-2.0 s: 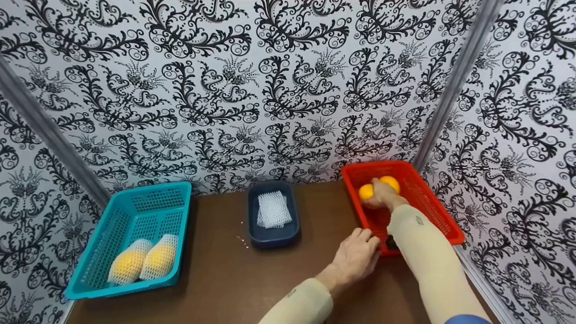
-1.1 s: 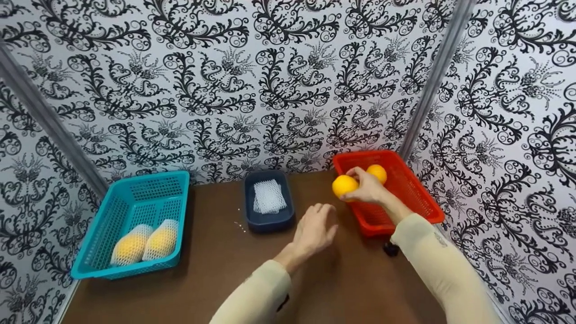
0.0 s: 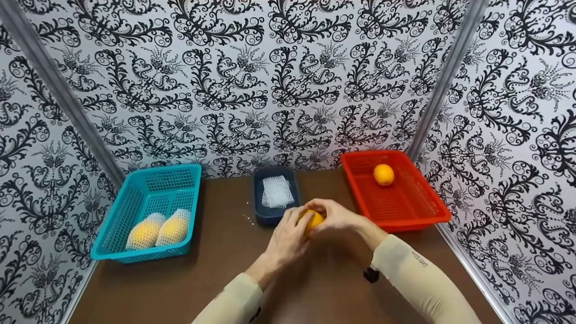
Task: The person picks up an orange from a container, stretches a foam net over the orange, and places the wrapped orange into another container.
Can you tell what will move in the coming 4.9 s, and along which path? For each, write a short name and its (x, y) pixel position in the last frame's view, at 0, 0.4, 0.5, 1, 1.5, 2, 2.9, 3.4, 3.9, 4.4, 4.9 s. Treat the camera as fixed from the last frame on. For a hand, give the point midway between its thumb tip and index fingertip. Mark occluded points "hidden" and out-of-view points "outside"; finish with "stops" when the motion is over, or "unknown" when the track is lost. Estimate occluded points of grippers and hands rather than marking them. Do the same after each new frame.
orange: (312, 221) (304, 225) (301, 226) (294, 231) (291, 237) (285, 239) stops
left hand: (313, 227) (304, 229) (301, 229) (296, 233) (295, 241) (289, 246) (275, 230) (277, 209) (277, 204) stops
right hand: (307, 223) (302, 227) (302, 227) (296, 230) (294, 237) (286, 240) stops

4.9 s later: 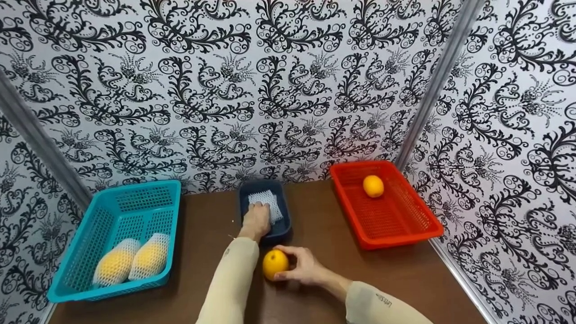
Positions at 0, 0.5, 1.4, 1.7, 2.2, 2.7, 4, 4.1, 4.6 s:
white foam net: (265, 204) (264, 204) (268, 205) (267, 204) (267, 212) (268, 232) (272, 255) (273, 259) (283, 256)
left hand: (268, 219) (267, 218) (259, 203) (254, 205) (251, 218) (254, 238) (274, 246) (280, 244) (279, 241)
right hand: (275, 265) (275, 264) (275, 263) (276, 264) (290, 240) (294, 229) (285, 241) stops

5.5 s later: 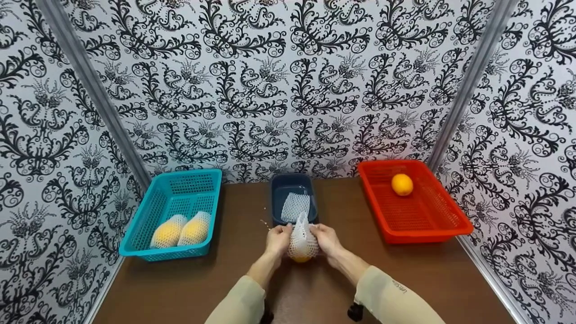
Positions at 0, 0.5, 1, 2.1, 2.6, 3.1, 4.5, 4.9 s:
orange: (301, 249) (303, 250) (301, 249) (299, 238) (296, 238) (298, 235) (305, 230) (295, 232)
right hand: (310, 231) (312, 238) (313, 235) (313, 226) (311, 228) (300, 238) (308, 233) (309, 234)

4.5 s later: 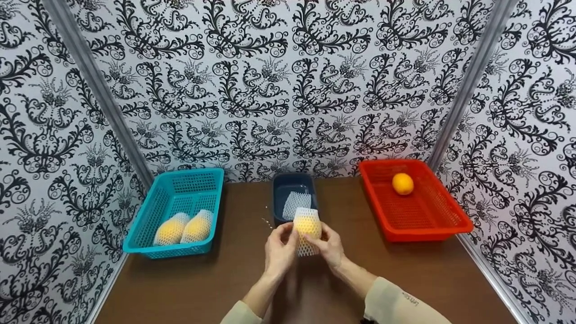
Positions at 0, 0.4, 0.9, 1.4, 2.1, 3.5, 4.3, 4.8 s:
orange: (307, 227) (297, 228) (284, 231) (258, 230) (208, 211) (179, 200) (179, 206) (180, 206)
white foam net: (307, 229) (297, 229) (285, 229) (261, 227) (212, 208) (183, 201) (182, 206) (183, 206)
left hand: (297, 230) (297, 229) (289, 233) (264, 231) (211, 212) (178, 205) stops
right hand: (310, 231) (310, 232) (300, 238) (286, 252) (249, 263) (202, 253) (204, 243) (205, 248)

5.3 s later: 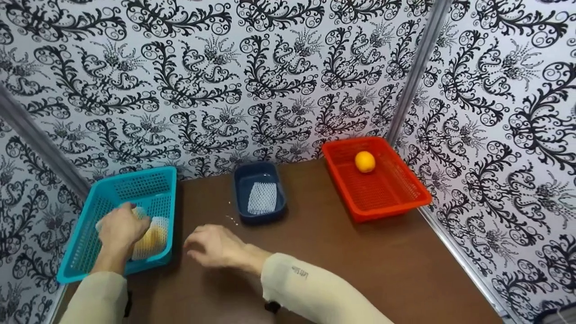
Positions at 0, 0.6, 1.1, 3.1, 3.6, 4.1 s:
left hand: (141, 215) (202, 208) (260, 221) (368, 214) stops
right hand: (190, 253) (252, 215) (311, 189) unknown

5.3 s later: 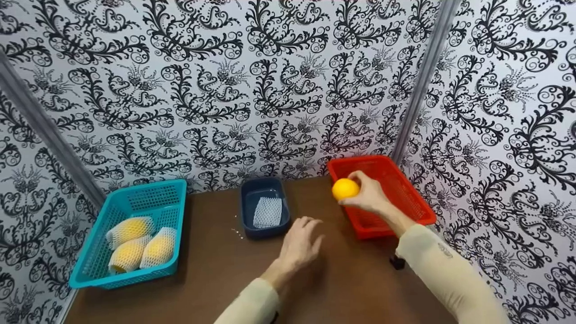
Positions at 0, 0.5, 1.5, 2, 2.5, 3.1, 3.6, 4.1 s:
orange: (346, 190) (313, 221) (282, 250) (280, 252) stops
left hand: (324, 232) (308, 234) (285, 256) (283, 259) (276, 260) (268, 227) (270, 217) (273, 221)
right hand: (345, 194) (312, 225) (284, 250) (283, 252) stops

